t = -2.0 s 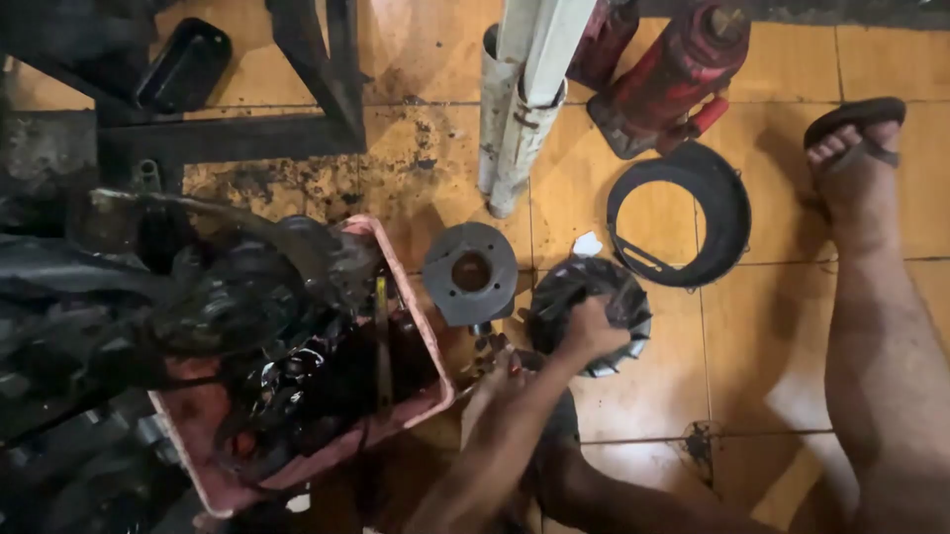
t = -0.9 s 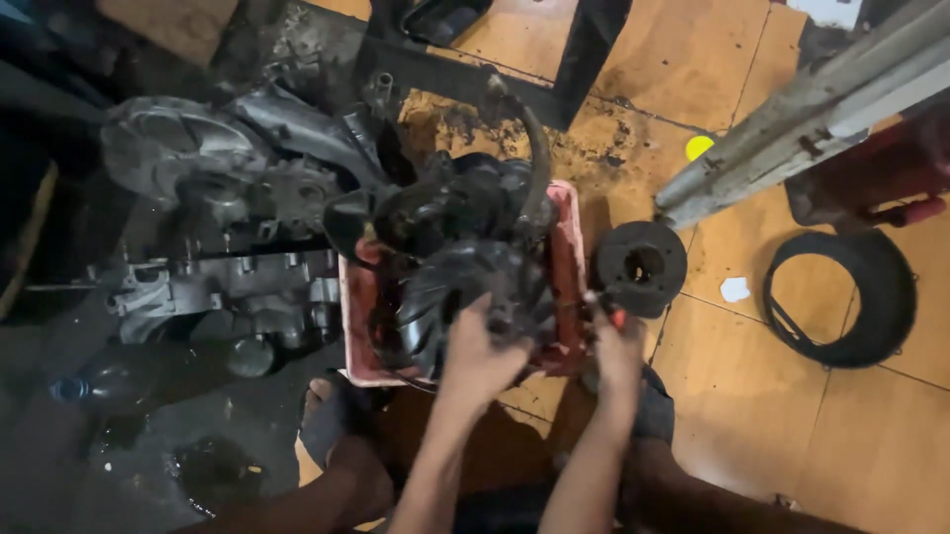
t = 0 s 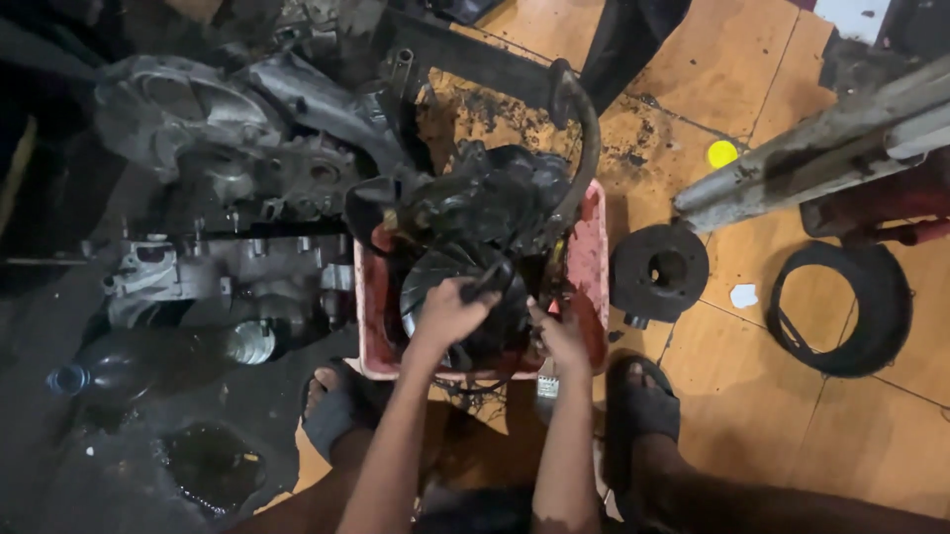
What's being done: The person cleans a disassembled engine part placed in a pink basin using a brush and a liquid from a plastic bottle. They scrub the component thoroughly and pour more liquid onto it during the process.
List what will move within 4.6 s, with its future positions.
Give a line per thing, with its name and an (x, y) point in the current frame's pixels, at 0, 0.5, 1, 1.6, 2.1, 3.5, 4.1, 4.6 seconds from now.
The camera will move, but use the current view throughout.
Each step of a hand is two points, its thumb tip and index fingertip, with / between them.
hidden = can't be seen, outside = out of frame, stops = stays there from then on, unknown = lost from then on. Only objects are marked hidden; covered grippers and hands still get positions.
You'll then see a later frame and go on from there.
paintbrush with orange-tipped handle: (549, 360) (593, 348) (541, 306) (548, 312) (568, 305) (544, 310) (520, 326) (534, 328)
left hand: (497, 296)/(489, 295) (472, 304)/(464, 292) (469, 311)/(465, 298) (465, 308)/(465, 301) (466, 308)/(466, 303) (463, 287)/(464, 298) (419, 333)/(415, 308) (417, 313)/(410, 310)
right hand: (532, 302)/(546, 306) (599, 298)/(598, 329) (560, 293)/(593, 292) (561, 304)/(583, 298) (563, 277)/(564, 290) (522, 305)/(532, 307) (508, 322)/(514, 324) (515, 320)/(522, 325)

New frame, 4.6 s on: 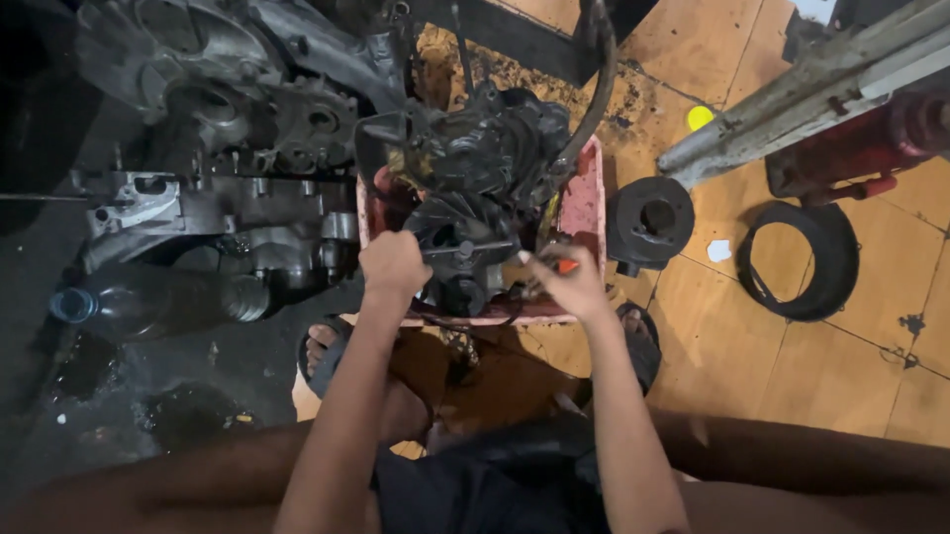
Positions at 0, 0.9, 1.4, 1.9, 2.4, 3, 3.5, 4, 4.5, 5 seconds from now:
paintbrush with orange-tipped handle: (537, 268) (548, 269) (558, 269) (570, 269) (570, 268) (571, 267) (570, 273) (541, 277) (515, 283) (541, 277)
small round metal hub ring: (465, 292) (465, 292) (462, 305) (459, 318) (455, 332) (322, 324) (352, 323) (368, 339) stops
left hand: (418, 262)/(409, 261) (426, 265)/(413, 264) (476, 290)/(496, 258) (483, 296)/(482, 294) (449, 331)/(449, 331) (326, 319)/(320, 303) (368, 323)/(362, 316) (332, 281)/(325, 267) (454, 301)/(452, 247) (451, 295)/(451, 266)
right hand: (520, 261)/(525, 267) (537, 266)/(542, 264) (547, 260)/(550, 258) (565, 263)/(568, 261) (568, 261)/(573, 257) (574, 262)/(580, 261) (569, 265)/(578, 265) (537, 272)/(545, 267) (504, 281)/(512, 277) (523, 272)/(537, 272)

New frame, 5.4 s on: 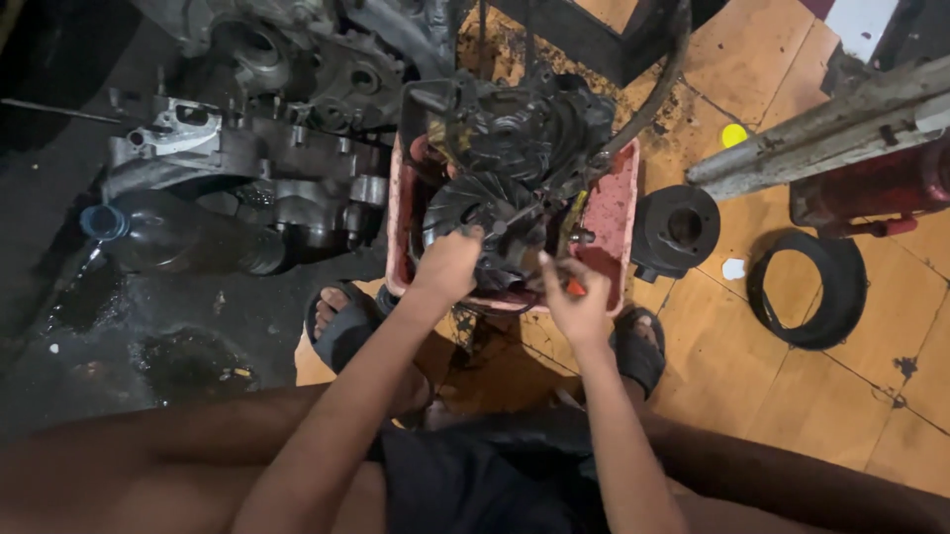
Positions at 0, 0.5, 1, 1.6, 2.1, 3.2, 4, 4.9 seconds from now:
paintbrush with orange-tipped handle: (542, 267) (544, 263) (567, 250) (559, 255) (544, 264) (501, 279) (528, 280) (550, 271)
clear plastic bottle with blue neck: (184, 237) (184, 237) (184, 237) (184, 237) (184, 237) (186, 225) (254, 150) (302, 229)
left hand: (467, 271)/(473, 239) (467, 272)/(473, 239) (465, 267)/(473, 239) (449, 257)/(470, 229) (237, 311)/(221, 293) (200, 265)/(159, 190) (267, 176)/(214, 93) (400, 299)/(434, 219)
right hand: (537, 262)/(538, 272) (540, 256)/(538, 265) (571, 241)/(571, 252) (552, 245)/(553, 249) (558, 258)/(553, 262) (494, 270)/(492, 279) (530, 273)/(524, 285) (561, 260)/(564, 264)

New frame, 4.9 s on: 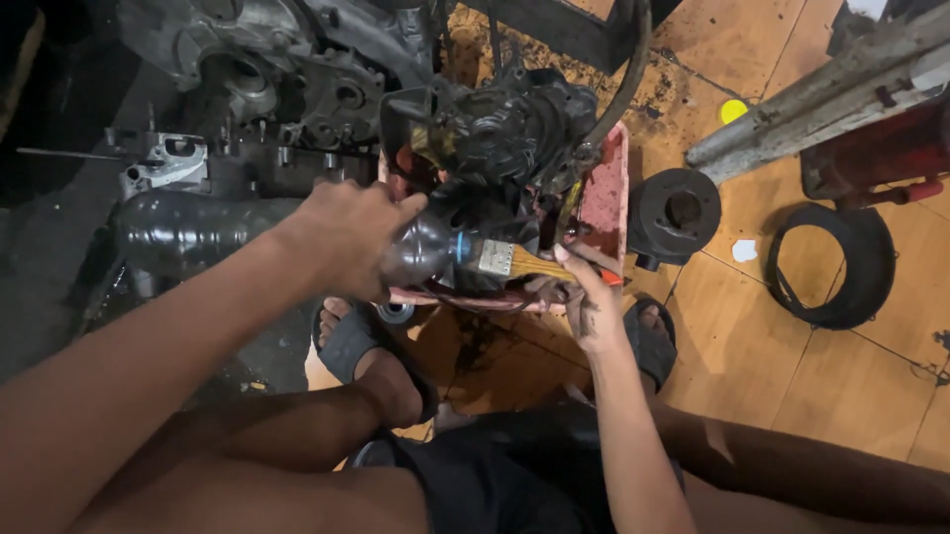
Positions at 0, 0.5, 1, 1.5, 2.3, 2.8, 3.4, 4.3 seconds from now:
paintbrush with orange-tipped handle: (531, 263) (529, 266) (528, 261) (529, 260) (535, 265) (530, 277) (479, 286) (477, 260)
clear plastic bottle with blue neck: (282, 240) (274, 214) (265, 192) (256, 179) (281, 213) (284, 250) (201, 283) (168, 270)
left hand: (382, 301)/(411, 220) (366, 283)/(413, 207) (370, 265)/(413, 201) (364, 266)/(422, 194) (374, 287)/(421, 196) (283, 318)/(291, 205) (186, 339)/(165, 243) (176, 298)/(116, 228)
right hand: (541, 251)/(546, 255) (556, 251)/(558, 254) (544, 247)/(551, 250) (540, 246)/(548, 251) (551, 250)/(554, 252) (534, 272)/(527, 282) (509, 299)/(469, 270) (457, 260)/(460, 273)

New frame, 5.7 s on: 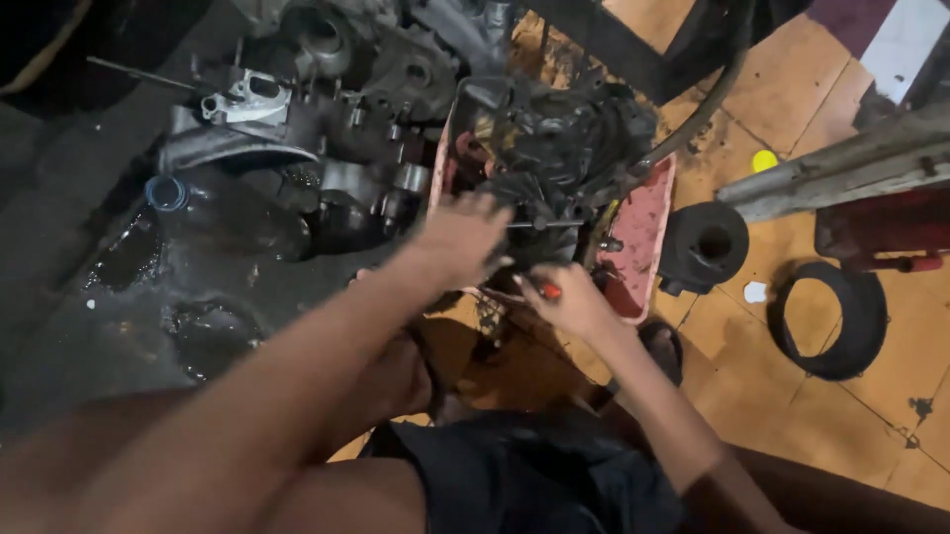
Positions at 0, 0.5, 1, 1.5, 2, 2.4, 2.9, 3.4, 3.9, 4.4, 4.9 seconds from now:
finned metal flywheel fan with crossbar: (522, 227) (514, 232) (510, 240) (510, 240) (515, 236) (523, 237) (537, 249) (534, 241) (548, 261) stops
paintbrush with orange-tipped handle: (534, 280) (541, 293) (604, 279) (589, 278) (583, 286) (588, 289) (591, 296) (585, 289) (616, 285) (622, 296) (608, 296)
left hand: (502, 264)/(508, 214) (544, 240)/(537, 202) (548, 236)/(534, 223) (568, 225)/(549, 217) (582, 201)/(562, 183) (583, 194)/(563, 183) (573, 206)/(556, 201) (576, 188)/(554, 182) (585, 217)/(575, 206) stops
right hand: (522, 294)/(528, 288) (528, 294)/(529, 288) (604, 272)/(600, 282) (590, 274)/(585, 281) (573, 285)/(572, 281) (579, 290)/(580, 291) (582, 292)/(584, 295) (578, 284)/(573, 285) (608, 279)/(606, 291) (607, 287)/(602, 292) (602, 289)/(595, 294)

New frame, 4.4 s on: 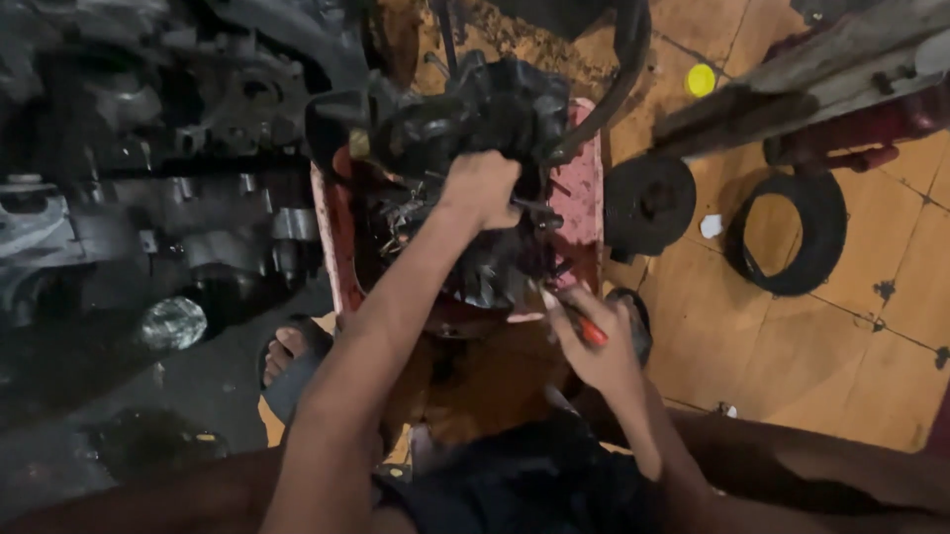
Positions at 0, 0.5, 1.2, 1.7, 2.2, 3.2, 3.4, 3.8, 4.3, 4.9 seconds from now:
finned metal flywheel fan with crossbar: (491, 252) (497, 254) (494, 253) (494, 248) (493, 237) (490, 223) (481, 234) (488, 221) (482, 237) (472, 260)
paintbrush with orange-tipped handle: (568, 313) (553, 317) (523, 314) (497, 317) (502, 282) (484, 251) (493, 238) (480, 234) (502, 242) (579, 278)
left hand: (513, 207)/(501, 190) (513, 209)/(502, 191) (513, 207)/(501, 193) (514, 211)/(506, 198) (522, 217)/(509, 195) (522, 225)/(510, 197) (515, 217)/(512, 195) (521, 219)/(514, 194) (517, 216)/(513, 193) (514, 229)/(504, 220)
right hand: (550, 307)/(546, 313) (545, 311)/(539, 319) (510, 314)/(509, 313) (479, 309)/(481, 313) (483, 269)/(481, 278) (462, 240)/(463, 260) (470, 224)/(473, 242) (450, 236)/(458, 244) (470, 240)/(476, 243) (583, 259)/(587, 264)

